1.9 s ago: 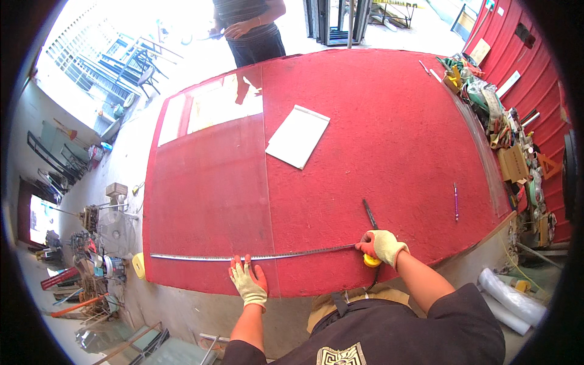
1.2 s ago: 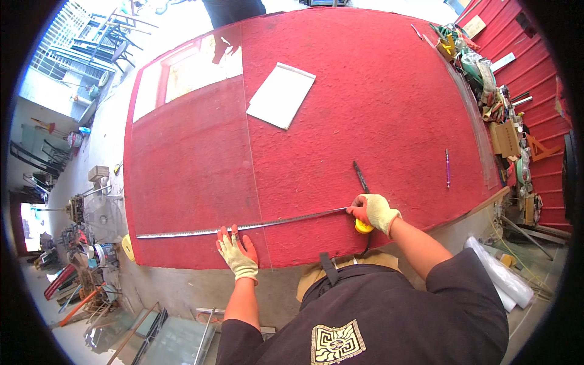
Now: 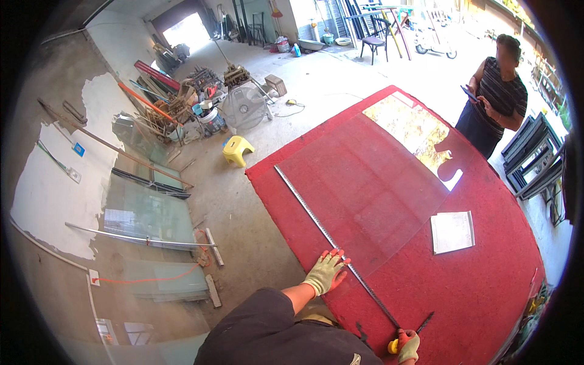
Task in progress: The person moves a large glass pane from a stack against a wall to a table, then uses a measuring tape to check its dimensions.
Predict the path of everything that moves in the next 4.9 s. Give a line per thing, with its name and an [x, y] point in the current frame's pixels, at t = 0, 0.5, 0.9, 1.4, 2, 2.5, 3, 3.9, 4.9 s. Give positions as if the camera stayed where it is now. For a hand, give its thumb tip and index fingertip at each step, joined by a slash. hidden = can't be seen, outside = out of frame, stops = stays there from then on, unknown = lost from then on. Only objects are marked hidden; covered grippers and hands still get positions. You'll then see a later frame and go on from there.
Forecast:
yellow tape measure: [394, 346] [399, 348] [383, 331] [384, 325] [381, 329] stops
left hand: [345, 273]/[349, 259] [348, 269]/[351, 256] [342, 273]/[342, 260] [311, 271]/[301, 256] [310, 271]/[301, 255] [305, 269]/[298, 254] [304, 267]/[295, 252] [307, 266]/[296, 251] [315, 266]/[312, 260]
right hand: [402, 331]/[402, 334] [400, 334]/[398, 334] [377, 315]/[378, 317] [384, 309]/[390, 312] [380, 312]/[388, 313] [378, 312]/[383, 316] [378, 313]/[381, 315] stops

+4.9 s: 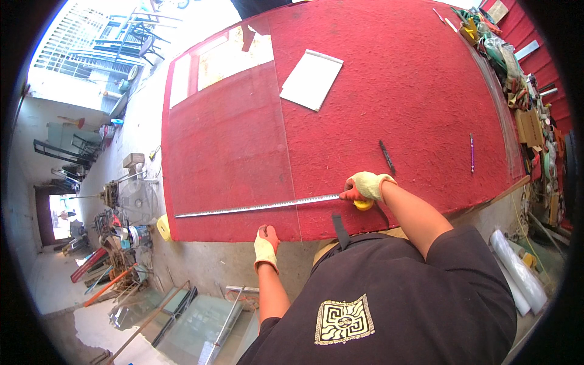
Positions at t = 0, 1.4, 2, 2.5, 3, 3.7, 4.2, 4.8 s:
yellow tape measure: [363, 203] [363, 206] [365, 203] [368, 196] [372, 193] [365, 213] [359, 214] [360, 212]
left hand: [270, 227]/[267, 225] [263, 227]/[265, 227] [267, 226]/[269, 228] [272, 230]/[275, 227] [278, 240]/[280, 235] [274, 247]/[275, 243] [318, 278]/[318, 279] [318, 269]/[316, 266]
right hand: [343, 199]/[349, 196] [343, 200]/[349, 197] [345, 198]/[350, 193] [347, 191]/[354, 191] [358, 194]/[364, 188] [345, 210]/[350, 205] [341, 211]/[344, 205] [341, 210]/[344, 201]

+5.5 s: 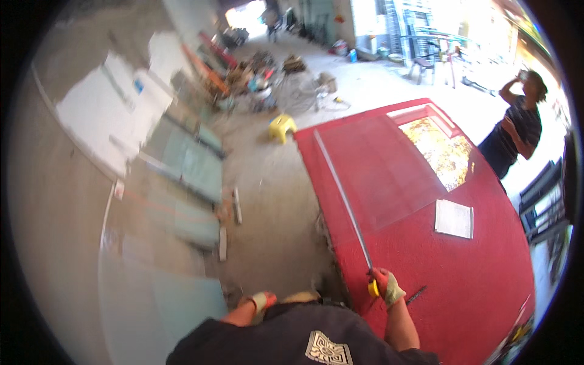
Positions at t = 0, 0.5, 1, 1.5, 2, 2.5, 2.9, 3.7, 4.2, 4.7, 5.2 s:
yellow tape measure: [373, 288] [345, 265] [298, 260] [297, 244] [304, 236] [305, 234] [305, 238] [310, 228] [301, 193] [300, 184] [285, 167]
left hand: [276, 301]/[275, 299] [274, 302]/[275, 300] [251, 296]/[252, 296] [256, 300]/[258, 302] [269, 309]/[271, 313] [259, 295]/[257, 298] [248, 278]/[249, 281] [231, 282]/[234, 279] [241, 243]/[243, 248] [238, 210]/[240, 214] [221, 213]/[221, 212]
right hand: [374, 270]/[369, 275] [342, 243]/[336, 251] [288, 244]/[288, 253] [284, 233]/[287, 242] [289, 229]/[293, 237] [294, 226]/[298, 234] [296, 231]/[299, 235] [309, 226]/[305, 222] [294, 186]/[295, 191] [296, 178]/[296, 184] [279, 161]/[281, 169]

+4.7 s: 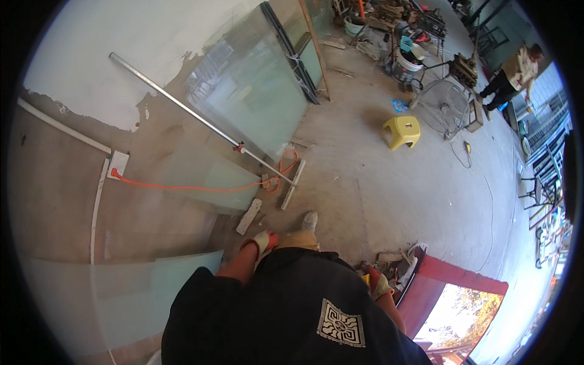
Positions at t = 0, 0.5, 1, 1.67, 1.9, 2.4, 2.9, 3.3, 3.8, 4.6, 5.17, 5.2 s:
yellow tape measure: [366, 279] [369, 243] [390, 211] [373, 206] [369, 223] [332, 224] [309, 216] [294, 225] [256, 257] [209, 323] [267, 313] [275, 312]
left hand: [277, 240]/[277, 237] [253, 216]/[253, 213] [283, 246]/[278, 243] [286, 271]/[284, 271] [269, 280]/[269, 278] [290, 313]/[290, 315] [299, 305]/[299, 303] [309, 304]/[310, 303] [291, 324]/[291, 326] [247, 355]/[246, 349] [226, 356]/[231, 353] [221, 355]/[226, 352]
right hand: [368, 267]/[362, 270] [370, 227]/[363, 235] [382, 197]/[380, 208] [360, 198]/[365, 206] [354, 219]/[360, 225] [313, 222]/[321, 227] [295, 222]/[304, 222] [282, 233]/[291, 232] [254, 268]/[261, 260] [206, 332]/[207, 325] [251, 311]/[261, 306] [260, 308]/[271, 304]

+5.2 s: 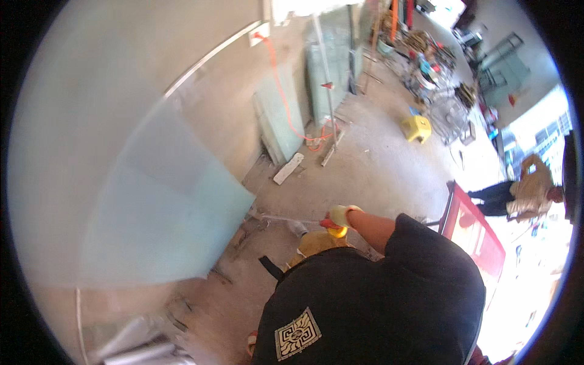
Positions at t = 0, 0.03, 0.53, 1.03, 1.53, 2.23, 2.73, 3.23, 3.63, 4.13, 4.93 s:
yellow tape measure: [337, 231] [343, 231] [364, 231] [352, 251] [353, 224] [408, 155] [426, 148] [433, 105] [414, 61] [392, 41] [370, 34]
left hand: [243, 319]/[248, 316] [237, 316]/[242, 314] [281, 202]/[279, 198] [246, 225]/[243, 226] [255, 264]/[254, 265] [326, 165]/[321, 166] [354, 107]/[349, 110] [390, 71]/[388, 77] [381, 53]/[381, 58] [365, 39]/[364, 45] [352, 41]/[352, 42]
right hand: [321, 226]/[329, 226] [331, 224]/[338, 225] [361, 218]/[358, 224] [351, 248]/[348, 245] [349, 208]/[346, 217] [407, 140]/[402, 148] [428, 139]/[422, 144] [432, 99]/[430, 104] [407, 56]/[408, 61] [384, 39]/[386, 43] [364, 33]/[365, 35]

